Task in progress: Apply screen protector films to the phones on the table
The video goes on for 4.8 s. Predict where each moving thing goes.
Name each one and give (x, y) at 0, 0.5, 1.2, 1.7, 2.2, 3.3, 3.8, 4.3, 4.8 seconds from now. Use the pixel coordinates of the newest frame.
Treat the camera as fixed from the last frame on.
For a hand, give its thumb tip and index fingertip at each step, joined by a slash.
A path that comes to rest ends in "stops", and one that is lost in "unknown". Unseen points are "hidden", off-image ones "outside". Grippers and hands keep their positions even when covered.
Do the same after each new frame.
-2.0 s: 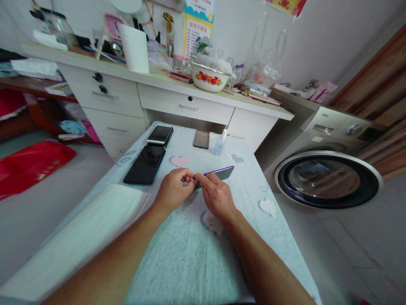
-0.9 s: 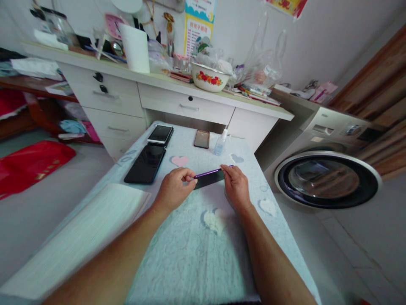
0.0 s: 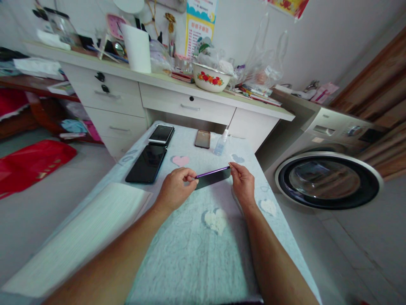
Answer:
right hand: (233, 168)/(228, 164) (234, 167)/(231, 164) (232, 168)/(230, 174) (234, 167)/(232, 172) (232, 169)/(231, 175) (233, 169)/(231, 173) (231, 171)/(228, 174) (233, 169)/(229, 171) (241, 165)/(236, 163)

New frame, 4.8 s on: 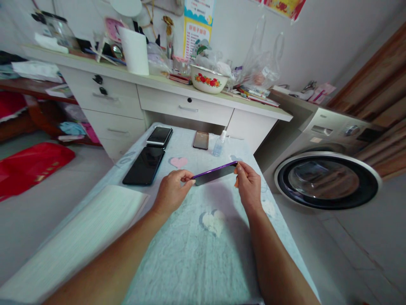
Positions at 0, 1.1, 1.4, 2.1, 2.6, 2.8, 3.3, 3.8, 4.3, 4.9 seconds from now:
left hand: (192, 181)/(193, 179) (202, 183)/(200, 179) (201, 179)/(201, 175) (202, 179)/(203, 179) stops
right hand: (238, 166)/(234, 164) (220, 178)/(213, 162) (218, 180)/(210, 163) (225, 179)/(218, 163) (220, 183)/(212, 165) (214, 186)/(206, 168) (228, 177)/(222, 162) (220, 182)/(213, 165) (215, 185)/(207, 168) (230, 172)/(224, 162)

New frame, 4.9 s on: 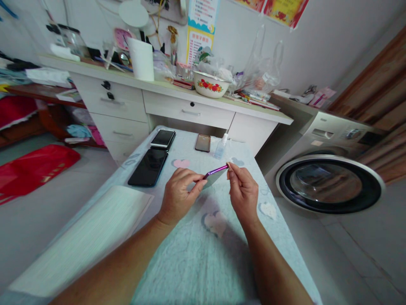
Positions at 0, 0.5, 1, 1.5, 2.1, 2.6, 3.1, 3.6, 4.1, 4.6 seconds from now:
purple-edged smartphone: (216, 174) (213, 173) (216, 175) (213, 176) (209, 176) (211, 180) (209, 182) stops
left hand: (204, 181)/(204, 181) (202, 180)/(203, 180) (205, 182)/(205, 182) (201, 180)/(201, 175) (195, 177)/(199, 172) (196, 187)/(198, 187) (194, 193)/(194, 195) (193, 193)/(194, 196) (195, 190)/(195, 192) (196, 185)/(198, 185)
right hand: (232, 173)/(226, 164) (224, 173)/(219, 169) (229, 173)/(224, 167) (227, 175)/(222, 168) (224, 176)/(219, 170) (222, 178)/(215, 173) (216, 181)/(212, 177) (216, 181)/(209, 175) (215, 182)/(209, 174) (215, 183)/(210, 178)

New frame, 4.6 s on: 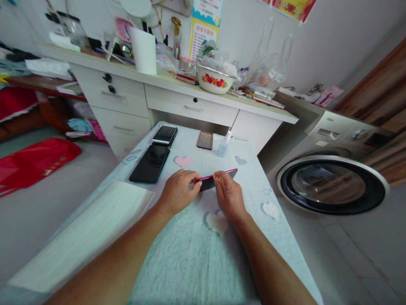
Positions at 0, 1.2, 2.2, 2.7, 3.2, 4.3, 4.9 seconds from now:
right hand: (218, 182)/(213, 177) (218, 182)/(213, 181) (207, 186)/(200, 180) (213, 184)/(205, 177) (213, 184)/(206, 178) (209, 186)/(201, 182) (210, 185)/(204, 179)

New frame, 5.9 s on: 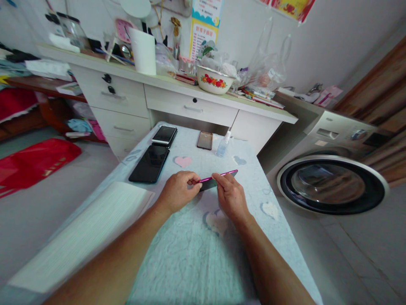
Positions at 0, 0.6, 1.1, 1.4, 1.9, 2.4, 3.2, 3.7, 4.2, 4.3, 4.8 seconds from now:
right hand: (219, 182)/(211, 177) (210, 186)/(202, 182) (220, 181)/(212, 177) (229, 177)/(221, 172) (237, 173)/(231, 169) (238, 171)/(234, 169) (235, 173)/(231, 172) (233, 173)/(229, 176) (234, 172)/(231, 173) (235, 172)/(232, 171) (237, 170)/(233, 168)

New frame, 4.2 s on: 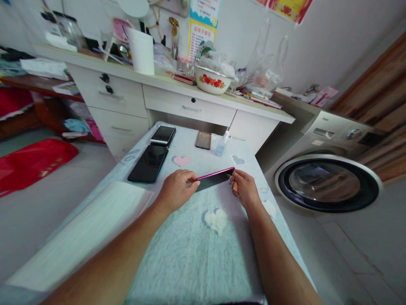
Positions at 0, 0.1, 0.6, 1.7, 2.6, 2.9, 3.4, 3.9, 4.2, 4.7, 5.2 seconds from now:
left hand: (197, 183)/(198, 184) (197, 183)/(198, 184) (197, 183)/(198, 184) (197, 181)/(198, 182) (194, 177)/(194, 178) stops
right hand: (232, 171)/(229, 172) (234, 171)/(231, 170) (235, 169)/(232, 167) (233, 172)/(229, 172) (232, 175)/(228, 176) (225, 175)/(223, 173) (223, 181)/(218, 180) (219, 183)/(216, 186) (213, 187)/(208, 190) (210, 188)/(206, 190) (225, 182)/(221, 182)

